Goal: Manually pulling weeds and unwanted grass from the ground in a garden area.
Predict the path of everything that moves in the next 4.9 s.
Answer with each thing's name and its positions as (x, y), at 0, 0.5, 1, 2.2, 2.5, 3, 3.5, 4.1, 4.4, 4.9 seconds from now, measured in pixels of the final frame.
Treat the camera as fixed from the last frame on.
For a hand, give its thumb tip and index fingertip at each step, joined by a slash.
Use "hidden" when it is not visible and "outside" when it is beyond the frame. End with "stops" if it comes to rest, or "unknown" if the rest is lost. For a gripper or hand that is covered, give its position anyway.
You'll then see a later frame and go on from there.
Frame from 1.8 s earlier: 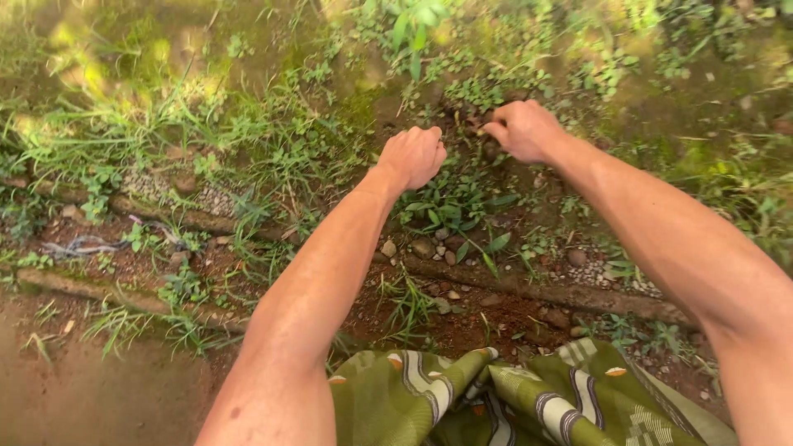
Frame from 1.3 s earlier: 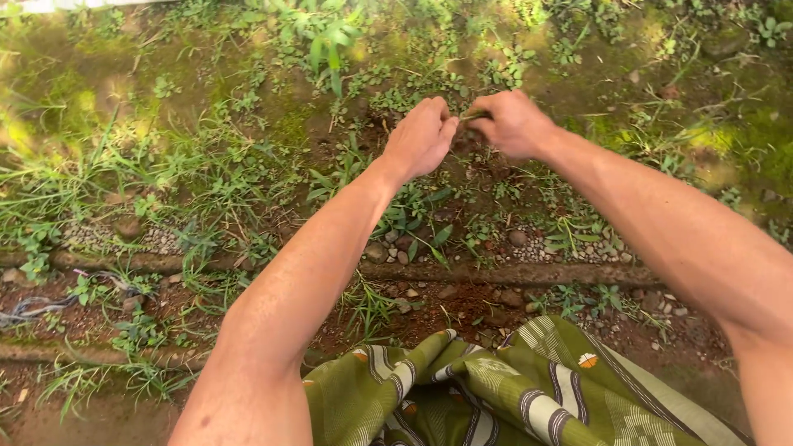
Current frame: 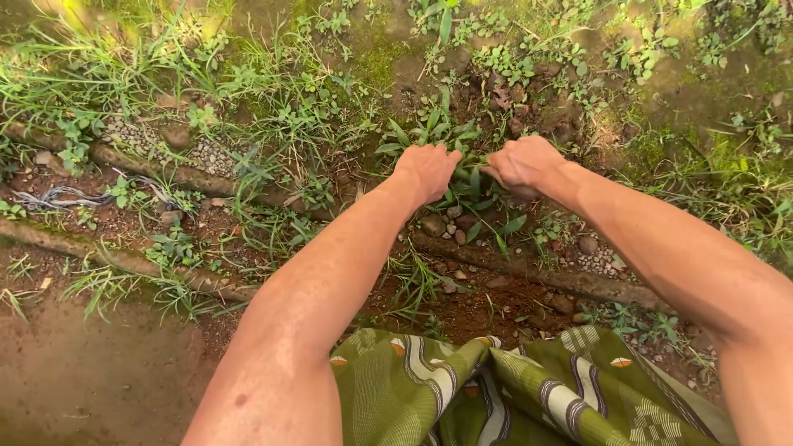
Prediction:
left hand: (441, 184)/(445, 160) (464, 150)/(462, 153) (505, 184)/(496, 147) (464, 163)/(452, 180) (471, 163)/(453, 170) (693, 210)/(646, 191) (554, 154)/(540, 135) (551, 152)/(545, 152) (695, 221)/(680, 184) (567, 156)/(578, 102)
right hand: (490, 166)/(509, 175) (488, 143)/(513, 166) (660, 151)/(678, 186) (511, 166)/(528, 154) (532, 179)/(544, 175) (760, 172)/outside (597, 138)/(611, 136) (630, 140)/(627, 154) (724, 175)/(734, 176) (679, 112)/(699, 93)

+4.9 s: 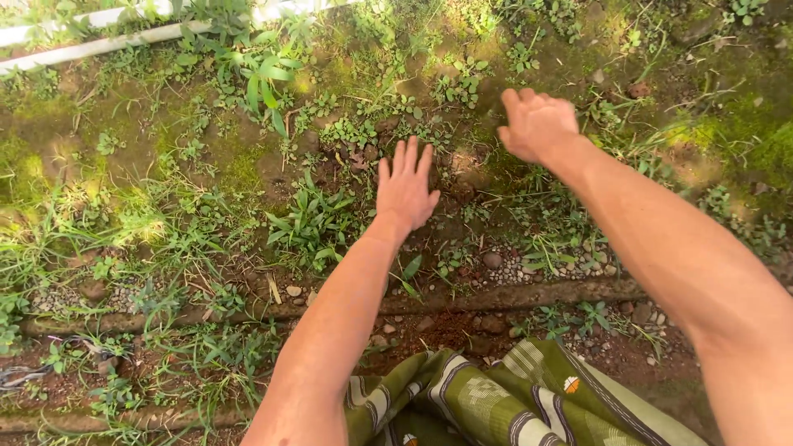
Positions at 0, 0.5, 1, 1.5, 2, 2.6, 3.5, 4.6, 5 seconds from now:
long thin grass stalk: hidden hidden hidden hidden (387, 61) (584, 66) hidden hidden hidden
left hand: (437, 191)/(427, 144) (433, 192)/(409, 140) (422, 172)/(397, 128) (406, 174)/(383, 121) (347, 135)/(339, 112) (360, 121)/(351, 122) (521, 196)/(521, 175) (459, 201)/(450, 198) (452, 200)/(449, 199)
right hand: (507, 129)/(520, 106) (439, 89)/(472, 84) (495, 95)/(500, 106) (394, 103)/(367, 81) (365, 110)/(382, 120) (537, 131)/(556, 145) (521, 152)/(533, 142) (489, 216)/(508, 194) (498, 196)/(509, 201)

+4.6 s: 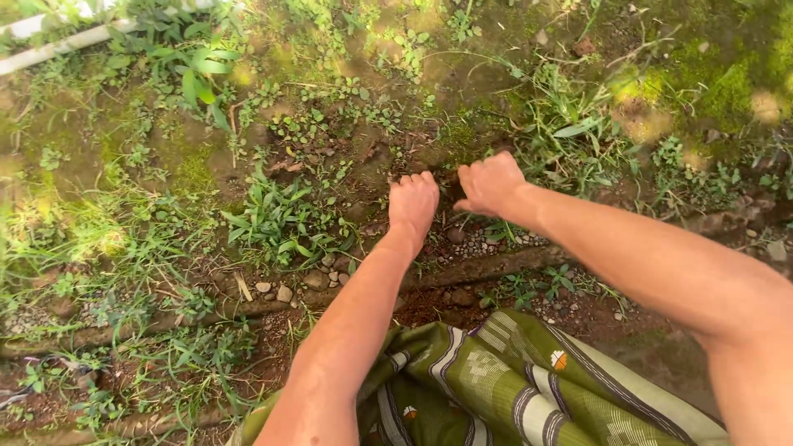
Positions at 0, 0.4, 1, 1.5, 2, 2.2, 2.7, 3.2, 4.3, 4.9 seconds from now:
leafy weed clump: (273, 219) (273, 219) (273, 219) (273, 219) (273, 219) (273, 219) (273, 219) (273, 219) (279, 215) (289, 221)
left hand: (430, 188)/(420, 186) (423, 187)/(420, 187) (428, 183)/(425, 185) (449, 193)/(449, 202) (492, 180)/(490, 189) (553, 200)/(532, 184) (317, 264)/(315, 252) (229, 312)/(221, 290) (290, 240)/(285, 238) (296, 243)/(282, 237)
right hand: (460, 200)/(477, 175) (467, 178)/(480, 182) (612, 132)/(642, 133) (468, 175)/(492, 157) (539, 136)/(541, 141) (569, 118)/(602, 113) (383, 195)/(398, 184) (313, 229)/(280, 218) (324, 259)/(343, 261) (525, 177)/(543, 174)

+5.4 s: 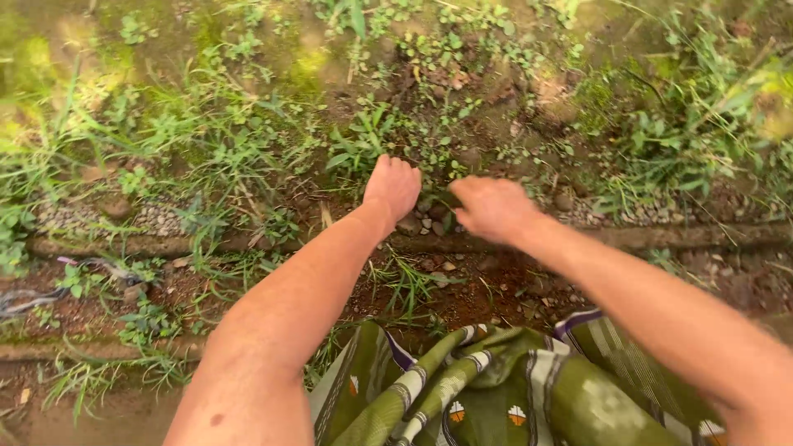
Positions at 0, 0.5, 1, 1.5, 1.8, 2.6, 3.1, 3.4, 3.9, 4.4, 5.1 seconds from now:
leafy weed clump: (365, 140) (361, 138) (365, 140) (374, 140) (370, 139) (665, 113) stops
broad-leaved weed sprig: (462, 202) (462, 202) (425, 212) (419, 220) (505, 218) hidden hidden hidden hidden hidden hidden
left hand: (407, 185)/(403, 179) (360, 173)/(362, 169) (381, 188)/(375, 172) (390, 187)/(384, 171) (390, 183)/(385, 169) (371, 172)/(371, 133) (372, 161)/(362, 157) (371, 166)/(365, 167) (367, 188)/(354, 188) (382, 163)/(371, 172) (460, 157)/(459, 113)
right hand: (465, 208)/(466, 194) (407, 195)/(426, 178) (413, 178)/(425, 197) (420, 182)/(426, 208) (510, 188)/(500, 210) (404, 162)/(379, 127) (414, 145)/(417, 136) (412, 151)/(422, 163) (401, 169)/(419, 189) (417, 166)/(416, 190) (766, 107)/(736, 124)

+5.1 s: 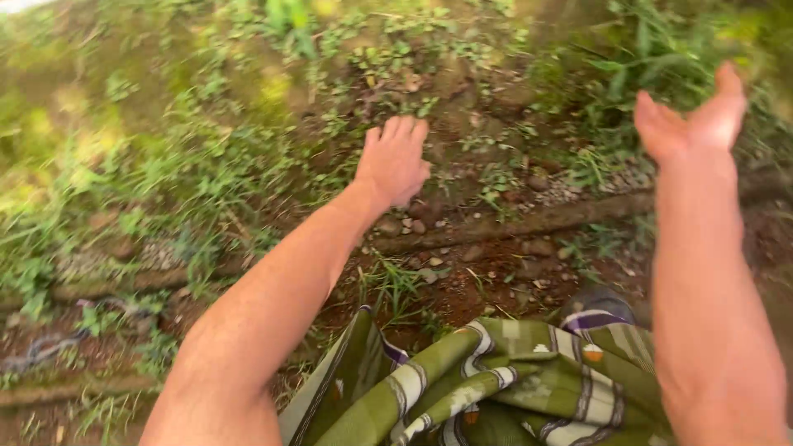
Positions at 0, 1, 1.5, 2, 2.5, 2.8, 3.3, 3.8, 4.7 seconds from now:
left hand: (423, 166)/(416, 122) (347, 213)/(336, 189) (343, 206)/(337, 210) (344, 208)/(347, 215) (594, 123)/(585, 127) (544, 151)/(524, 118) (312, 186)/(303, 176) (371, 176)/(348, 166) (360, 187)/(354, 188)
right hand: (720, 74)/(702, 94) (353, 197)/(371, 207) (379, 198)/(389, 219) (548, 118)/(534, 134) (453, 184)/(451, 180) (326, 237)/(327, 226) (341, 160)/(352, 139) (369, 161)/(389, 167) (590, 92)/(631, 63)

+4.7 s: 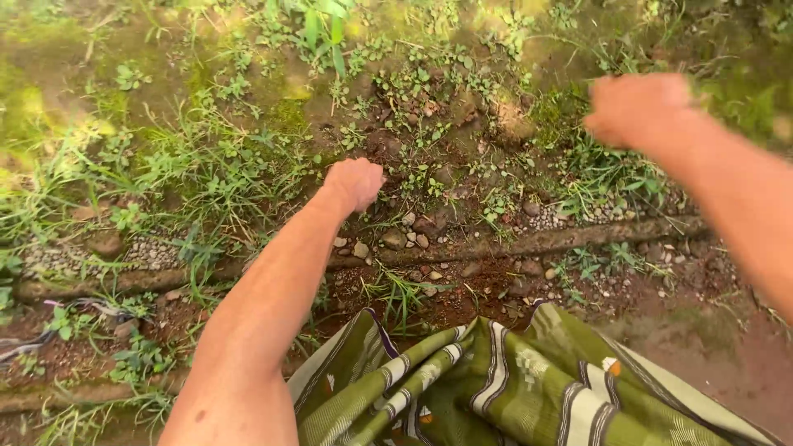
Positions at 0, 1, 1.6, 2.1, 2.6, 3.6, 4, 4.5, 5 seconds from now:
left hand: (371, 188)/(365, 188) (392, 222)/(392, 227) (588, 153)/(562, 148) (489, 213)/(471, 194) (466, 240)/(457, 235) (470, 219)/(457, 226) (475, 226)/(468, 235) (523, 190)/(518, 204) (551, 179)/(540, 152)
right hand: (591, 118)/(626, 97) (386, 164)/(395, 171) (612, 114)/(630, 115) (512, 171)/(527, 161) (464, 214)/(484, 208) (489, 158)/(510, 150) (495, 148)/(506, 161) (622, 109)/(626, 130) (567, 118)/(577, 118)

